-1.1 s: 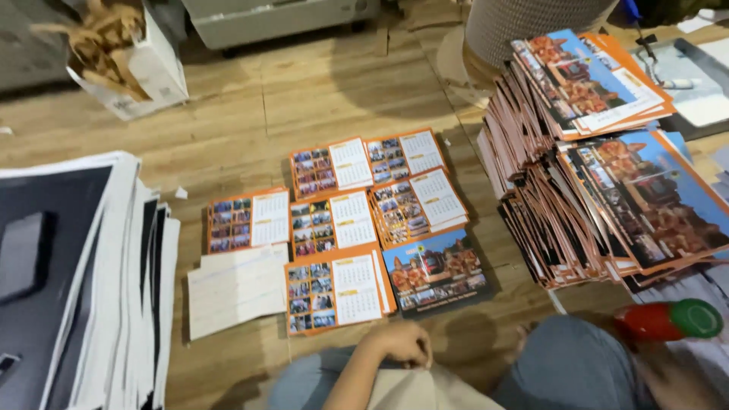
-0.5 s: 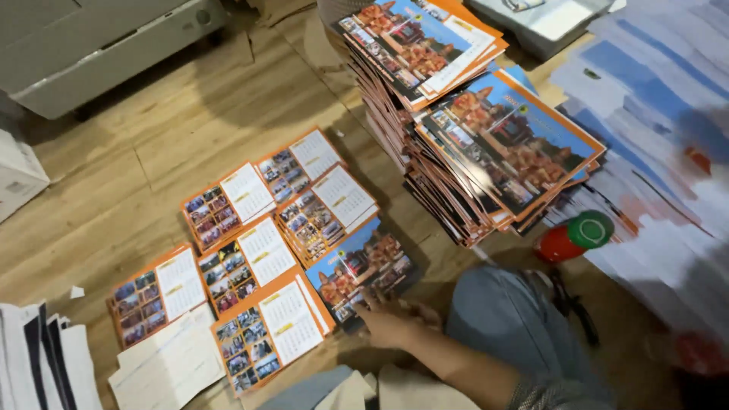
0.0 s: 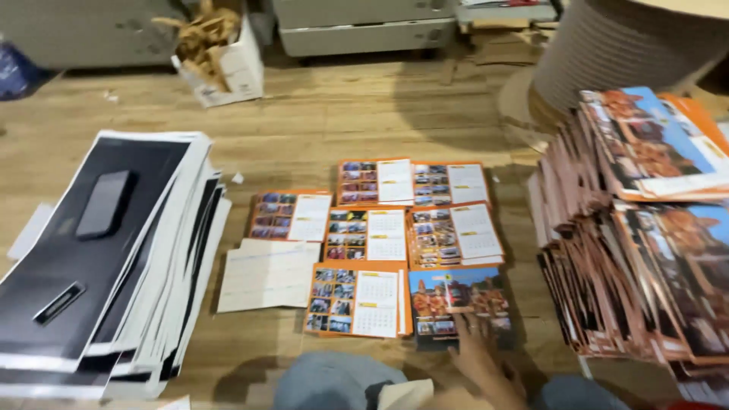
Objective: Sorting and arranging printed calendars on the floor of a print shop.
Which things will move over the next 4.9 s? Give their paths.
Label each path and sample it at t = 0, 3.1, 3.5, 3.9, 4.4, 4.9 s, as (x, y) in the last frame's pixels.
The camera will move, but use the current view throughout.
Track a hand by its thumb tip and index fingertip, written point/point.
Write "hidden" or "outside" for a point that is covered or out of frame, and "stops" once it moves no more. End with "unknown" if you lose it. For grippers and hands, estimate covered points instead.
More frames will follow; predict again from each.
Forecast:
set of desk calendar pages with blue cover: (459, 305) (443, 178) (428, 162) (359, 282) (347, 287) (395, 176)
right hand: (449, 350)/(454, 314) (457, 203)/(463, 195) (441, 205)/(459, 196) (366, 334)/(372, 324) (361, 329)/(367, 327) (430, 218)/(416, 193)

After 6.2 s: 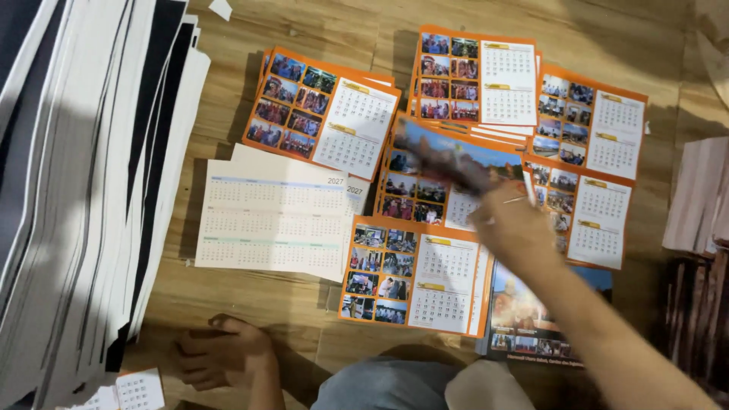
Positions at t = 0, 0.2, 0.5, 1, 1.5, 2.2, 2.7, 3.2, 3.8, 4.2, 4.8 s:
set of desk calendar pages with blue cover: (458, 163) (585, 64) (483, 54) (475, 88) (538, 15) (359, 119) (316, 77) (287, 218) (297, 249) (642, 353) (516, 328)
left hand: (214, 324)/(187, 338) (211, 320)/(182, 333) (214, 322)/(181, 340) (210, 321)/(177, 333) (209, 324)/(175, 335) (197, 328)/(168, 339) (207, 326)/(171, 338) (185, 338)/(145, 349) (199, 341)/(156, 362) (330, 300)/(356, 286) (449, 302)/(430, 284)
right hand: (482, 213)/(496, 210) (653, 109)/(669, 61) (478, 102)/(481, 76) (476, 119)/(477, 128) (553, 29)/(602, 1) (368, 166)/(368, 169) (366, 151)/(317, 129) (300, 273)/(303, 274) (382, 292)/(375, 289) (649, 399)/outside (498, 386)/(515, 350)

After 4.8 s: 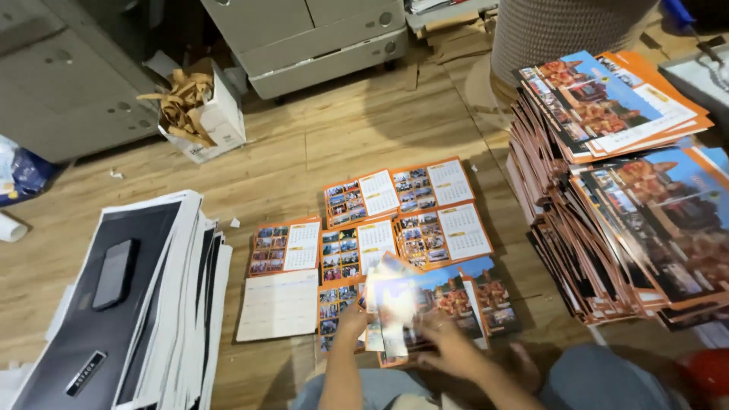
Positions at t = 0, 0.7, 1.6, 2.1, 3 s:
set of desk calendar pages with blue cover: (424, 313) (432, 334) (424, 296) (424, 286) (417, 297)
left hand: (376, 315)/(363, 310) (379, 325)/(369, 314) (374, 304)/(369, 290) (379, 293)/(354, 269) (379, 310)/(380, 303)
right hand: (424, 356)/(418, 323) (459, 320)/(484, 301) (465, 298)/(489, 268) (456, 291)/(504, 258) (448, 312)/(465, 274)

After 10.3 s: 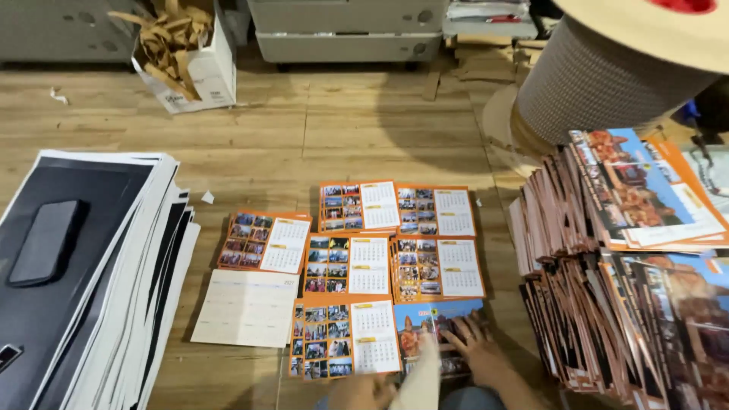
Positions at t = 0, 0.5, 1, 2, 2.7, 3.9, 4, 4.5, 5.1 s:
set of desk calendar pages with blue cover: (444, 338) (441, 336) (447, 356) (475, 260) (435, 218) (387, 324) (387, 329) (423, 348) (392, 363)
left hand: (395, 384)/(388, 398) (405, 338)/(406, 323) (408, 302)/(414, 278) (410, 210)/(403, 199) (423, 229)/(425, 231) (387, 334)/(367, 311) (394, 354)/(371, 319) (384, 382)/outside (373, 379)/outside
right hand: (479, 365)/(443, 330) (466, 362)/(463, 364) (472, 389)/(461, 368) (508, 297)/(502, 284) (436, 250)/(435, 232) (398, 352)/(397, 328) (398, 368)/(396, 336) (452, 375)/(481, 330) (416, 400)/(413, 363)

